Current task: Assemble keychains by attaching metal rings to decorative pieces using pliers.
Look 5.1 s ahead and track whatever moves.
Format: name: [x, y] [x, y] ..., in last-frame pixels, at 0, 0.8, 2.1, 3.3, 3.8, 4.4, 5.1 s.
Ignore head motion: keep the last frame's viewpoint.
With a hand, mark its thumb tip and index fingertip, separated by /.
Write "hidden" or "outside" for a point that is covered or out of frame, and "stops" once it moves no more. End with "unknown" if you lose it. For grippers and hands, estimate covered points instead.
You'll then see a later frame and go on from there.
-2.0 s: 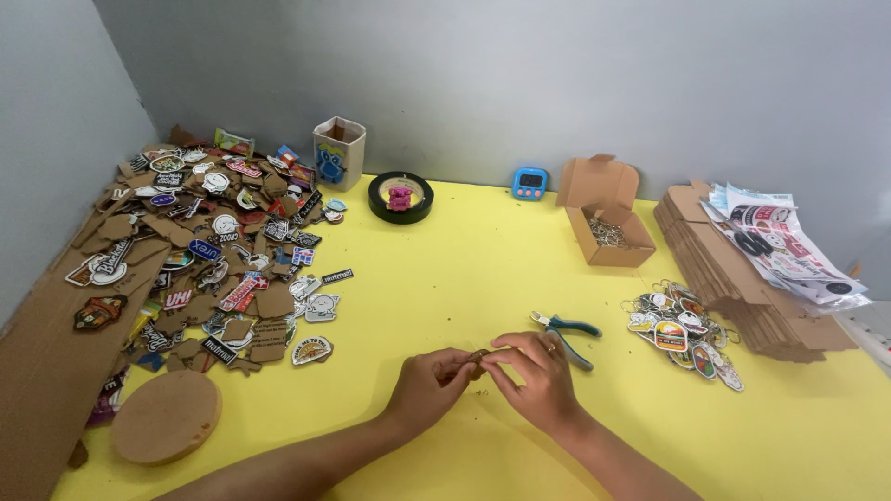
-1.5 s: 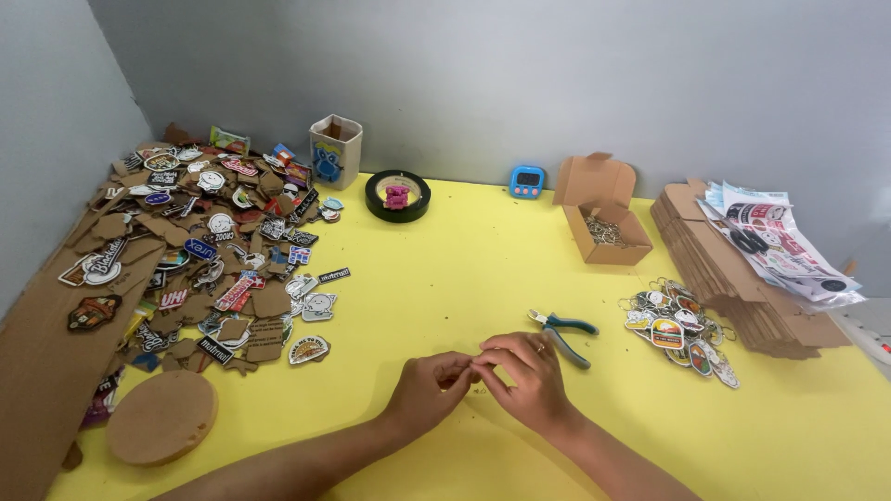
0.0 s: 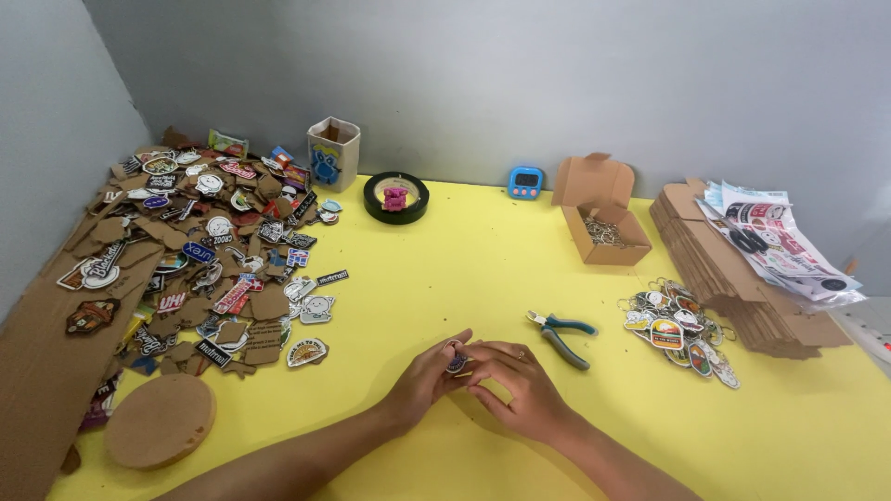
small printed cardboard charm: [457, 360] [466, 363] [465, 360] [461, 381] stops
left hand: [450, 347]/[469, 335] [471, 362]/[466, 371] [469, 361]/[457, 374] [455, 384]/[458, 381] stops
right hand: [471, 385]/[473, 384] [484, 364]/[491, 367] [495, 373]/[505, 380] [629, 229]/[620, 229] [625, 228]/[609, 215] [613, 231]/[617, 221] [622, 215]/[619, 226]

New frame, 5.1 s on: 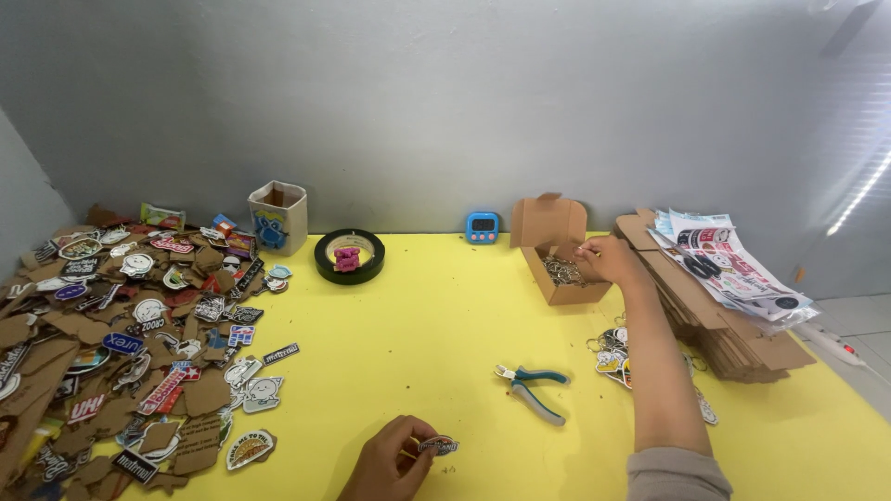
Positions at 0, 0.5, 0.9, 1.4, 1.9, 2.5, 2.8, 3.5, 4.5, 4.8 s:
small printed cardboard charm: [439, 445] [439, 448] [439, 448] [441, 447] [442, 446] [445, 442] [450, 449] stops
metal key ring with chain: hidden hidden hidden hidden [575, 260] [575, 248] [537, 305] [479, 423] [467, 428] [466, 432]
left hand: [432, 448]/[434, 445] [432, 448]/[435, 448] [433, 450]/[435, 447] [433, 449]/[436, 447] [436, 447]/[438, 445] [443, 443]/[442, 443] [441, 455]/[453, 429] [455, 445]/[451, 423] [465, 446]/[454, 407] [459, 440]/[455, 410]
right hand: [580, 251]/[579, 261] [581, 267]/[575, 267] [585, 268]/[582, 275] [586, 268]/[572, 279] [578, 257]/[579, 261] [582, 241]/[590, 246] [540, 296]/[546, 297] [484, 413]/[479, 413] [469, 425]/[471, 428] [474, 429]/[475, 431]

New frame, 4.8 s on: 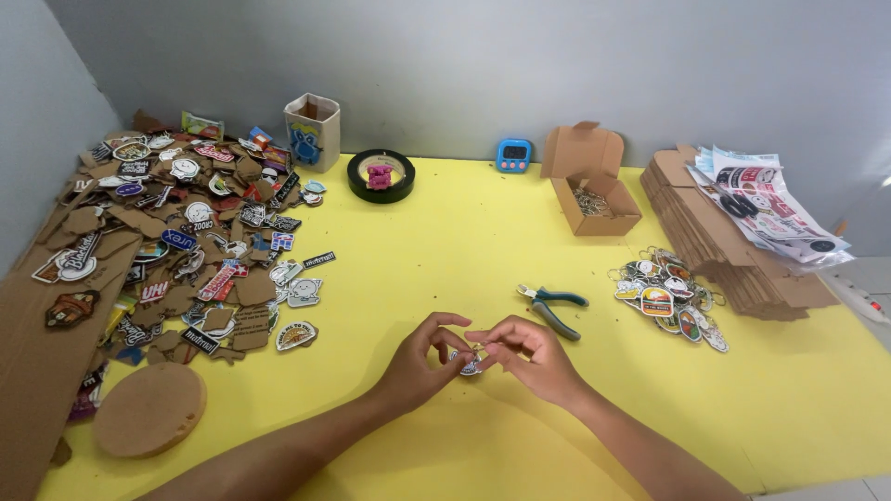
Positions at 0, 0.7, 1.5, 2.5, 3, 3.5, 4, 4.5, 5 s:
metal key ring with chain: [477, 349] [477, 354] [479, 358] [480, 368] [480, 369] [478, 370] [469, 363] [471, 363] [468, 355]
teal-handled pliers: [548, 303] [548, 303] [548, 303] [548, 303] [548, 303] [548, 303] [536, 304] [565, 285] [503, 361]
left hand: [471, 355]/[469, 329] [469, 354]/[473, 342] [472, 365]/[469, 353] [476, 369]/[462, 352] [478, 369]/[473, 354] [474, 370]/[472, 378] [468, 362]/[462, 372] [467, 359]/[463, 369] [461, 350]/[454, 360]
right hand: [486, 346]/[487, 349] [493, 351]/[486, 350] [494, 355]/[487, 356] [479, 370]/[482, 366] [482, 369]/[483, 367] [480, 372]/[483, 369] [514, 342]/[527, 287] [563, 292]/[559, 280] [494, 374]/[501, 351]

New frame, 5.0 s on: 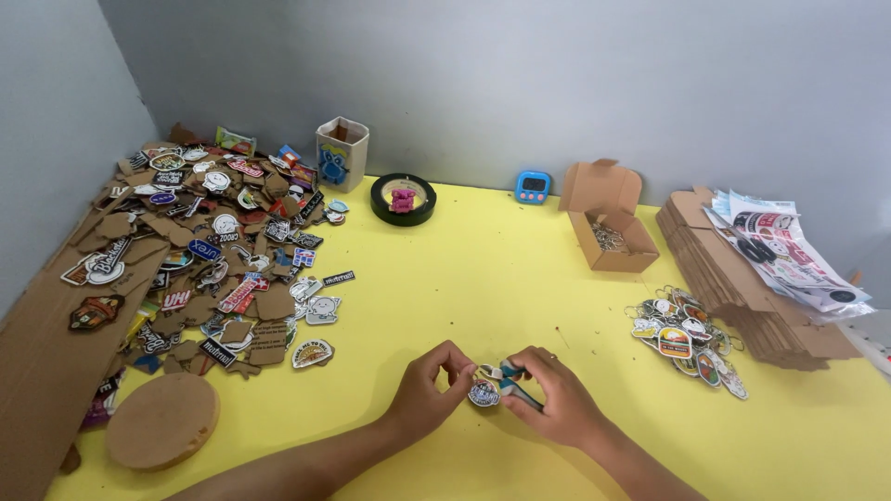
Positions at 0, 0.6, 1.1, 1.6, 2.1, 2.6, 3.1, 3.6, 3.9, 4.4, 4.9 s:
metal key ring with chain: [479, 374] [480, 374] [480, 377] [480, 381] [483, 386] [482, 392] [482, 394] [493, 388] [491, 397] [489, 385] [505, 376]
teal-handled pliers: [514, 383] [514, 382] [513, 385] [513, 390] [517, 392] [517, 392] [535, 341] stops
left hand: [473, 370]/[466, 379] [475, 369]/[469, 381] [475, 376]/[480, 393] [473, 380]/[464, 402] [477, 387]/[458, 409] [478, 393]/[463, 416] [478, 385]/[476, 411] [485, 389]/[496, 409] [490, 397]/[500, 412] [487, 383]/[475, 380] [481, 380]/[482, 358]
right hand: [503, 396]/[510, 373] [503, 394]/[507, 374] [503, 399]/[507, 379] [501, 402]/[506, 379] [505, 398]/[518, 375] [516, 396]/[526, 374] [533, 359]/[540, 330] [501, 390]/[495, 380] [495, 394]/[495, 391] [493, 381]/[489, 385] [510, 363]/[507, 371]

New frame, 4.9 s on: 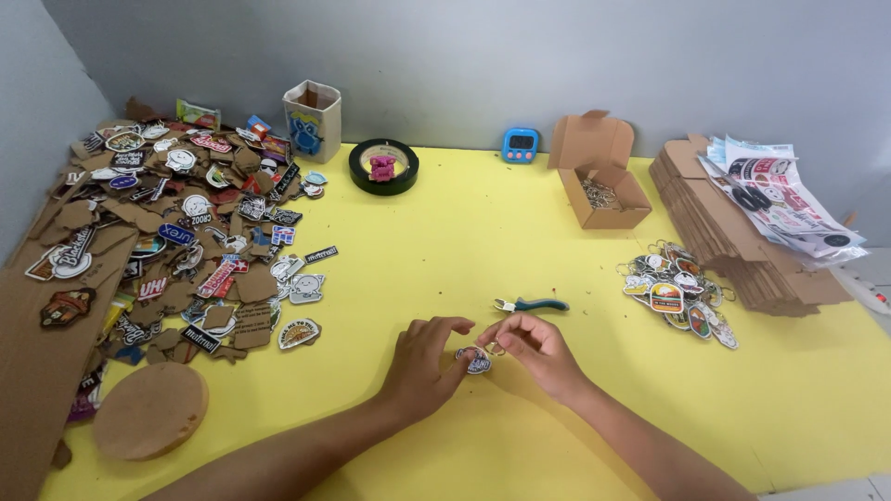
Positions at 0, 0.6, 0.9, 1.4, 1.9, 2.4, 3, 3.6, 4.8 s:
metal key ring with chain: [494, 348] [483, 365] [479, 353] [482, 353] [484, 357] [481, 355] [482, 357] [506, 348] [483, 356]
left hand: [470, 353]/[470, 330] [480, 361]/[477, 340] [478, 354]/[471, 336] [478, 354]/[470, 339] [479, 357]/[475, 340] [477, 353]/[466, 340] [481, 358]/[468, 349] [475, 370]/[467, 348] [472, 360]/[469, 361]
right hand: [499, 335]/[496, 343] [483, 357]/[484, 363] [483, 357]/[481, 353] [483, 357]/[485, 355] [487, 356]/[486, 356] [481, 356]/[481, 350] [485, 361]/[488, 362] [495, 347]/[498, 350] [486, 353]/[485, 355]

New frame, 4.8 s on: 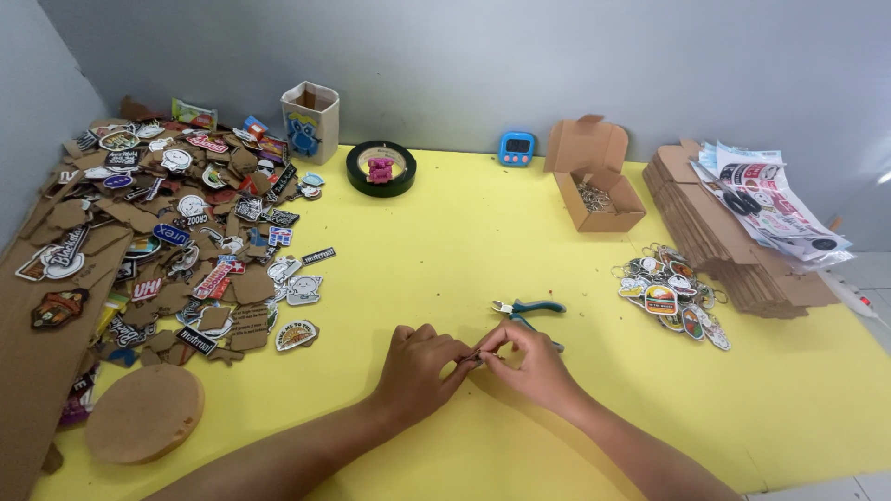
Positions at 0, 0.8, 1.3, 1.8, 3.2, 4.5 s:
teal-handled pliers: [523, 312] [523, 312] [523, 312] [523, 312] [523, 312] [515, 359]
right hand: [483, 355]/[482, 356] [484, 354]/[485, 353] [482, 362]/[481, 354] [482, 363]/[486, 358] [482, 363]/[489, 363] [502, 382]/[510, 340]

